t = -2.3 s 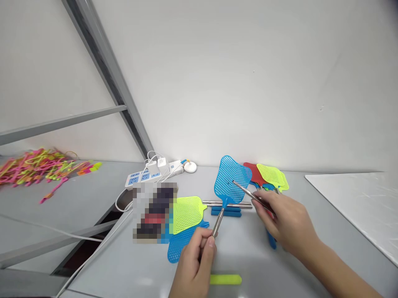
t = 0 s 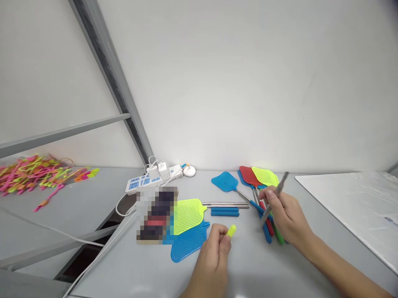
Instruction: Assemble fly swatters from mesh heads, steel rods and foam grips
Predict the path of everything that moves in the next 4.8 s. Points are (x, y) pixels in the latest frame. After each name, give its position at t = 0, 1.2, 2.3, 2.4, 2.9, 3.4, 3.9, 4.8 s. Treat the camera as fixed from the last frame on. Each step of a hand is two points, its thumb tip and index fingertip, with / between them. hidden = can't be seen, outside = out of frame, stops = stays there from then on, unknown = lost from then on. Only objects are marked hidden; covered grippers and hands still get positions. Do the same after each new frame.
telescopic steel rod: (274, 200) (268, 253) (258, 260) (255, 247) (205, 249) (211, 241) (189, 218) (187, 225)
neon yellow foam grip: (229, 233) (200, 226) (209, 244) (207, 239) (170, 243) (189, 242) (172, 243) (171, 259)
neon yellow mesh swatter head: (188, 214) (188, 214) (188, 214) (188, 214) (188, 214) (188, 214) (188, 214) (216, 182)
left hand: (226, 233)/(231, 243) (192, 208)/(194, 224) (191, 216)/(202, 238) (188, 216)/(200, 234) (148, 213)/(155, 227) (172, 213)/(183, 217) (175, 251)/(179, 252) (169, 262)/(180, 268)
right hand: (266, 191)/(263, 203) (242, 244)/(258, 255) (224, 263)/(232, 264) (222, 259)/(225, 245) (220, 252)/(217, 261) (219, 242)/(223, 253) (194, 221)/(187, 194) (218, 173)/(217, 178)

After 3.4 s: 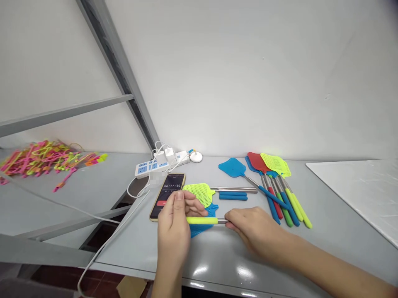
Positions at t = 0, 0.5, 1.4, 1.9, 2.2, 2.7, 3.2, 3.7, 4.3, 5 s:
telescopic steel rod: (223, 221) (199, 200) (198, 206) (244, 230) (239, 224) (237, 236) (233, 237) (235, 244) (239, 246) (243, 238)
neon yellow foam grip: (201, 221) (185, 221) (186, 234) (226, 258) (224, 253) (231, 266) (228, 277) (225, 289) (230, 292) (227, 283)
neon yellow mesh swatter head: (199, 195) (199, 195) (228, 164) (281, 174) (284, 172) (267, 182) (258, 187) (253, 189) (262, 190) (267, 187)
left hand: (183, 194)/(194, 198) (187, 229)/(191, 230) (182, 239)/(192, 243) (226, 260)/(230, 267) (224, 255)/(228, 257) (232, 259)/(241, 263) (225, 257)/(235, 269) (225, 259)/(240, 280) (230, 256)/(245, 277) (234, 239)/(243, 261)
right hand: (230, 222)/(234, 232) (204, 203)/(196, 176) (230, 155)/(228, 161) (291, 173)/(276, 180) (293, 170)/(276, 177) (263, 186)/(258, 200) (252, 195)/(245, 192) (246, 204)/(245, 207) (250, 208)/(239, 214) (258, 206)/(244, 214)

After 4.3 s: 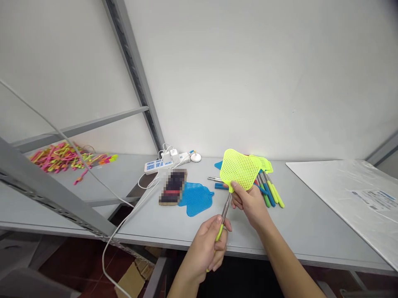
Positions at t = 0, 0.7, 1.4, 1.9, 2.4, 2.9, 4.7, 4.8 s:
telescopic steel rod: (226, 209) (229, 204) (230, 185) hidden hidden hidden (240, 170) (238, 170)
neon yellow foam grip: (219, 234) (217, 230) hidden hidden hidden hidden (354, 178) (336, 178)
neon yellow mesh swatter head: (240, 170) (243, 169) (240, 155) (192, 154) (207, 152) (222, 159) (150, 147) (145, 149)
left hand: (219, 213)/(229, 227) (222, 204)/(229, 219) (230, 191)/(233, 197) (269, 219)/(281, 201) (227, 184)/(218, 168) (221, 160)/(218, 166) (155, 166)/(154, 160) (146, 168)/(154, 161)
right hand: (232, 181)/(226, 188) (237, 180)/(230, 188) (232, 172)/(225, 184) (212, 162)/(209, 165) (218, 170)/(220, 163) (238, 169)/(241, 174) (353, 174)/(355, 173) (338, 173)/(344, 176)

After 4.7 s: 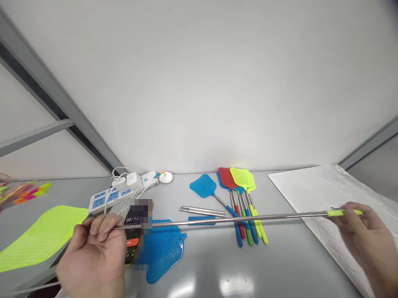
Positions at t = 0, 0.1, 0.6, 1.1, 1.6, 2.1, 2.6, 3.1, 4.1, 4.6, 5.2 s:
blue fly swatter: (215, 195) (215, 195) (215, 195) (215, 195) (215, 195) (215, 195) (215, 195) (215, 195) (213, 225) (222, 223) (227, 198)
telescopic steel rod: (218, 220) (215, 221) (204, 226) (193, 237) (186, 234) (188, 239) (248, 202) (249, 199) hidden hidden hidden
neon yellow foam grip: (343, 213) (324, 211) (285, 214) (253, 224) (246, 227) (226, 251) (263, 231) (254, 212) hidden hidden hidden
neon yellow mesh swatter head: (40, 236) (21, 249) (57, 252) (89, 267) (91, 254) (138, 228) (232, 176) (238, 178) (234, 180) stops
left hand: (87, 229)/(77, 228) (67, 240)/(76, 231) (92, 240)/(117, 231) (140, 250)/(159, 245) (101, 246)/(124, 222) (151, 228)/(160, 217) (241, 227)/(245, 232) (237, 211)/(238, 213) (159, 216)/(164, 228) (158, 225)/(163, 254) (183, 214)/(185, 209)
right hand: (343, 209)/(344, 206) (327, 206)/(333, 208) (285, 207)/(284, 214) (252, 214)/(247, 224) (243, 222)/(237, 223) (219, 256)/(210, 252) (259, 234)/(254, 214) (247, 217)/(247, 214) (253, 258)/(249, 246) unknown

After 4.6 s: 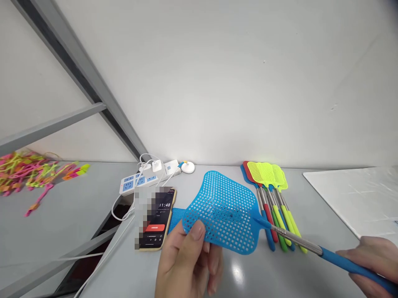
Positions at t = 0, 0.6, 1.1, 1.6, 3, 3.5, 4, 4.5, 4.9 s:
blue fly swatter: (264, 223) (255, 194) (244, 198) (244, 196) (243, 218) (236, 202) (279, 192) (209, 172) (210, 178)
white cable with blue and yellow tip: (180, 165) (180, 165) (180, 165) (180, 165) (180, 165) (180, 165) (180, 165) (180, 165) (182, 174)
left hand: (202, 220)/(204, 251) (214, 207)/(215, 202) (224, 202)/(226, 206) (225, 202)/(225, 182) (225, 198)/(226, 205) (217, 197)/(219, 206) (221, 216)/(225, 217) (175, 184)/(167, 175) (176, 187)/(180, 189)

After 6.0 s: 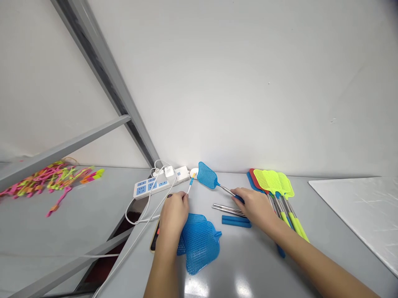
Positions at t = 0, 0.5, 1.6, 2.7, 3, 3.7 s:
blue fly swatter: (219, 185) (253, 180) hidden hidden (321, 222) (313, 204)
white cable with blue and yellow tip: (191, 182) (189, 176) (187, 173) stops
left hand: (186, 195)/(189, 200) (187, 189)/(188, 185) (236, 212)/(239, 212) unknown
right hand: (236, 197)/(232, 194) (274, 200)/(266, 203) unknown

